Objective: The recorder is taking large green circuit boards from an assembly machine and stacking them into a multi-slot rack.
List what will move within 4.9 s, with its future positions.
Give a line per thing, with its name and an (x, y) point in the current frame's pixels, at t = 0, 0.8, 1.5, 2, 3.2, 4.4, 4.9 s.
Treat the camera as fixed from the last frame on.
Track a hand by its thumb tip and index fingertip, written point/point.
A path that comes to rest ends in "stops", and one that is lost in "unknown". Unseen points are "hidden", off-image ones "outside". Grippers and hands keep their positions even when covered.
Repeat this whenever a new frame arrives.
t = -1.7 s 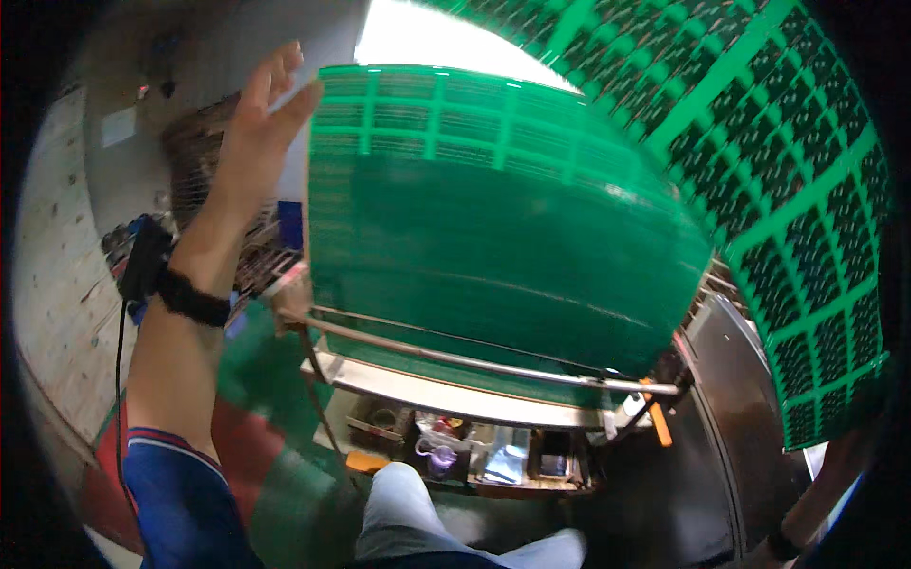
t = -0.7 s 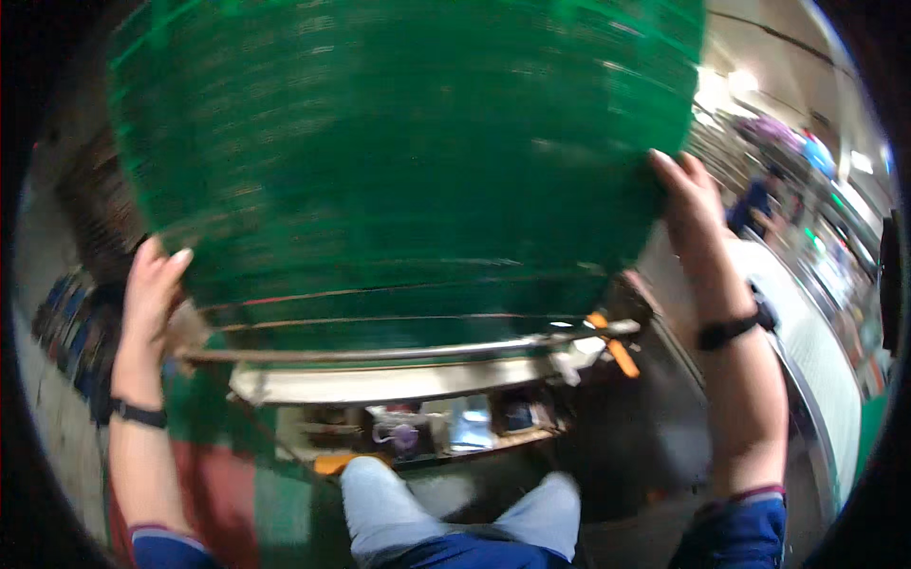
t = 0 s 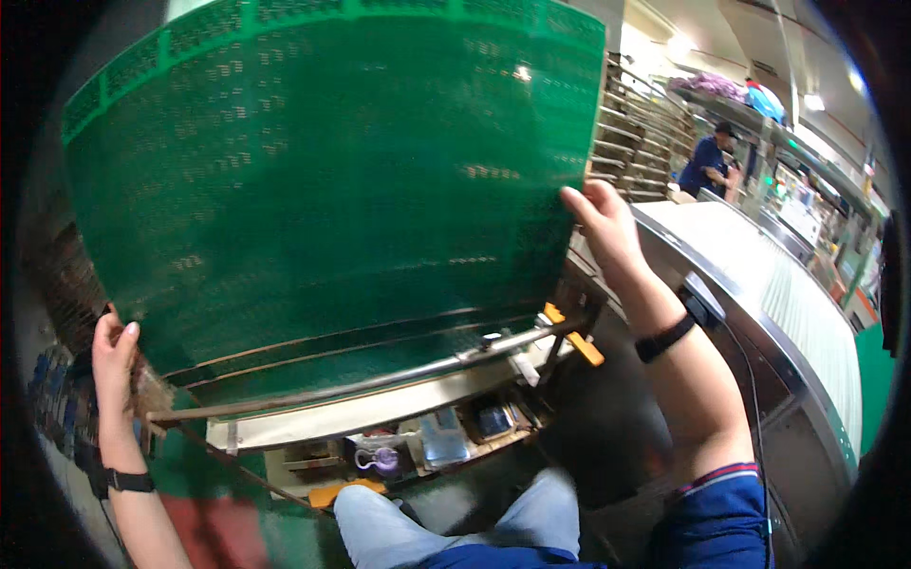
large green circuit board: (349, 185) (322, 178) (369, 173) (366, 171) (385, 182) (377, 263) (377, 263)
left hand: (130, 327)/(129, 322) (120, 321)/(103, 302) (279, 26)/outside (257, 44)/outside (263, 23)/(246, 3) unknown
right hand: (563, 193)/(562, 185) (571, 233)/(576, 204) (465, 333)/(478, 334) (469, 336)/(477, 304) (481, 347)/(479, 330) (471, 351)/(489, 332) (759, 271)/(777, 233)

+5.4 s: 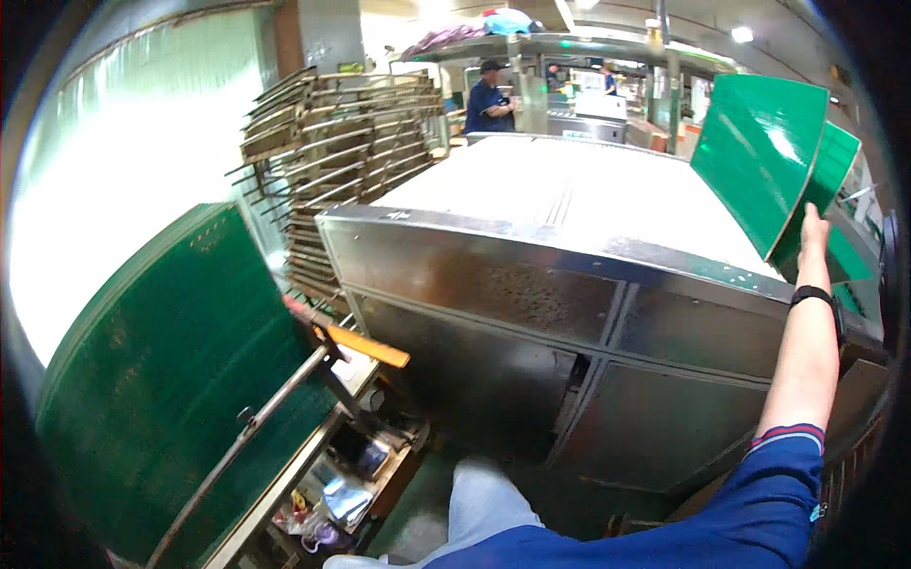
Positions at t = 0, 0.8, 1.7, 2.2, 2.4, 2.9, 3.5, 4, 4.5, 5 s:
large green circuit board: (757, 156) (762, 154) (627, 22) (97, 326) (92, 335) (121, 328) (158, 357) (172, 406) (163, 395) (163, 395)
multi-slot metal rack: (228, 455) (228, 455) (228, 455) (228, 455) (228, 455) (228, 455) (228, 455) (228, 455) (213, 507) (197, 480)
right hand: (808, 202)/(815, 207) (796, 176)/(803, 189) (765, 105)/(760, 86) (462, 90)/(425, 70) (332, 117)/(316, 113) (244, 176)/(253, 174) (256, 247)/(256, 240) (309, 241)/(319, 240) (277, 401)/(273, 383) (258, 378)/(258, 365)

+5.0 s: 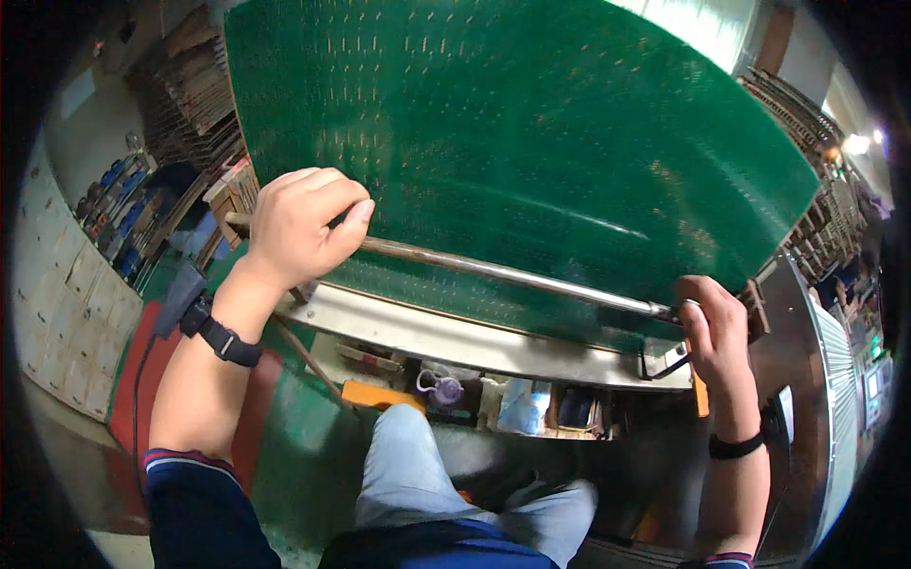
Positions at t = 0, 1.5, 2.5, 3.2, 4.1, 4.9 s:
multi-slot metal rack: (477, 267) (622, 276) stops
long orange stick: (700, 391) (700, 391) (691, 286) (658, 249) (702, 368) (702, 368)
left hand: (357, 206)/(354, 207) (334, 203)/(312, 210) (560, 267)/(532, 246) (564, 274)/(524, 250) (547, 254)/(534, 241) (527, 243)/(538, 220)
right hand: (686, 305)/(685, 289) (759, 333)/(759, 319) (666, 312)/(666, 308) (638, 264)/(632, 264) unknown

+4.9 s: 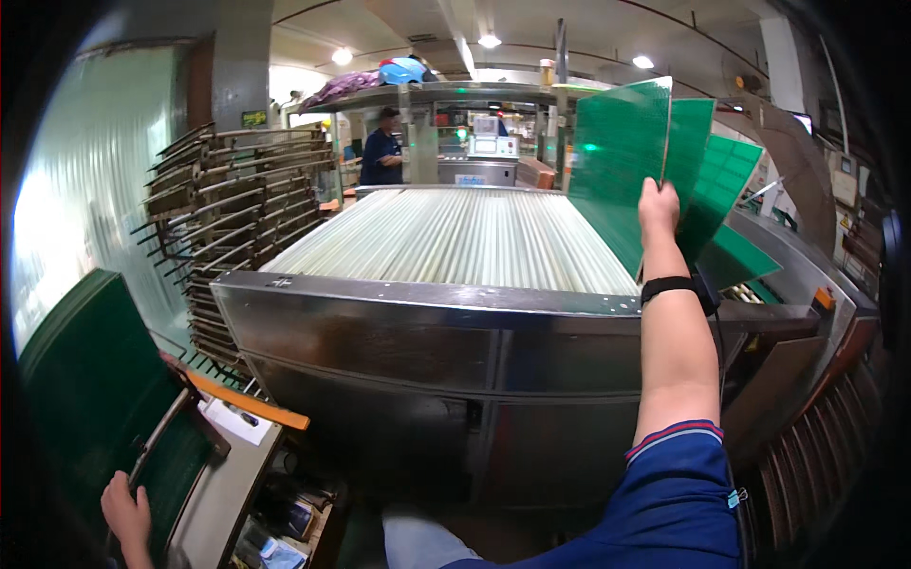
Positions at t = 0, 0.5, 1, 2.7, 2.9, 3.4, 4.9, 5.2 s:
large green circuit board: (622, 164) (395, 143) (140, 196) (77, 410) (102, 445) stops
large green circuit board: (689, 154) (689, 154) (689, 154) (689, 154) (689, 154) (632, 158) hidden hidden

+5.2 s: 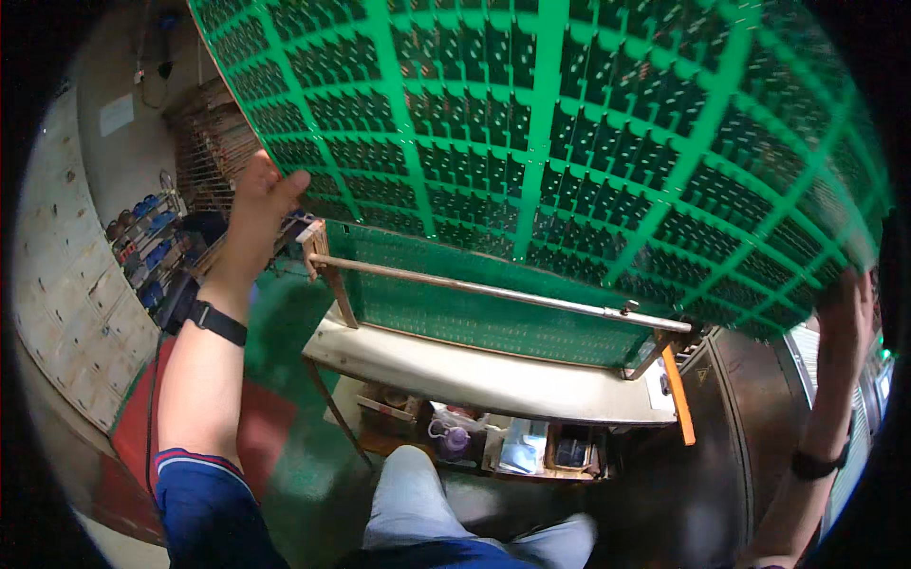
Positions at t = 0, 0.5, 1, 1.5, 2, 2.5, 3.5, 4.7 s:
large green circuit board: (548, 128) (555, 144) (563, 182) (516, 202) (501, 212) (528, 225) stops
left hand: (303, 172)/(295, 157) (337, 193)/(335, 170) (319, 194)/(317, 179) (343, 198)/(336, 175) (327, 205)/(317, 198) (352, 212)/(346, 189) (606, 316)/(591, 314) (609, 321)/(596, 312)
right hand: (856, 272)/(849, 244) (756, 200)/(750, 198) (731, 211)/(729, 204) (725, 243)/(720, 239) (718, 243)/(718, 244) (698, 266)/(705, 257) (622, 289)/(633, 303) (619, 306)/(636, 313)

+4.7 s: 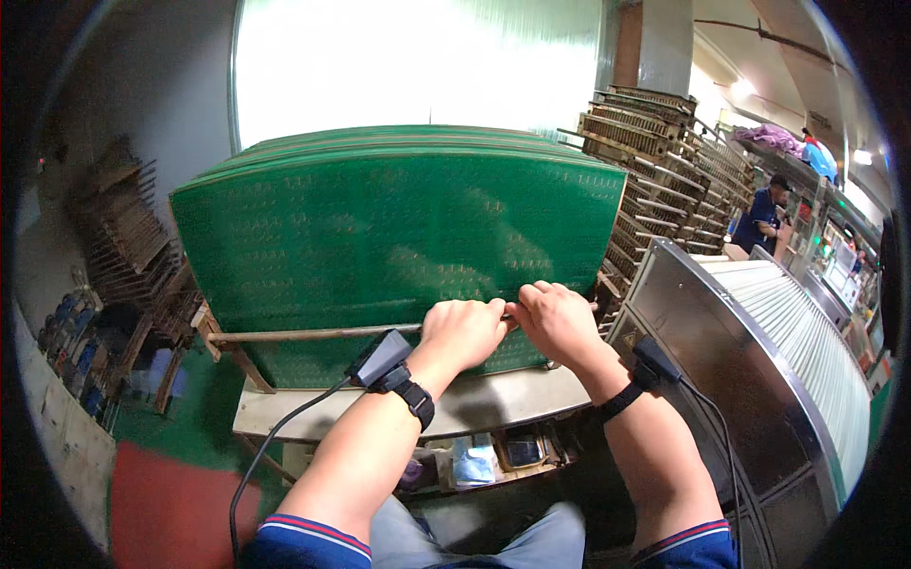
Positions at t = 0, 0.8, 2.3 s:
left hand: (508, 324)/(494, 318) (507, 327)/(507, 309) (229, 278)/(239, 284)
right hand: (514, 308)/(533, 309) (519, 314)/(542, 324) (690, 300)/(683, 311)

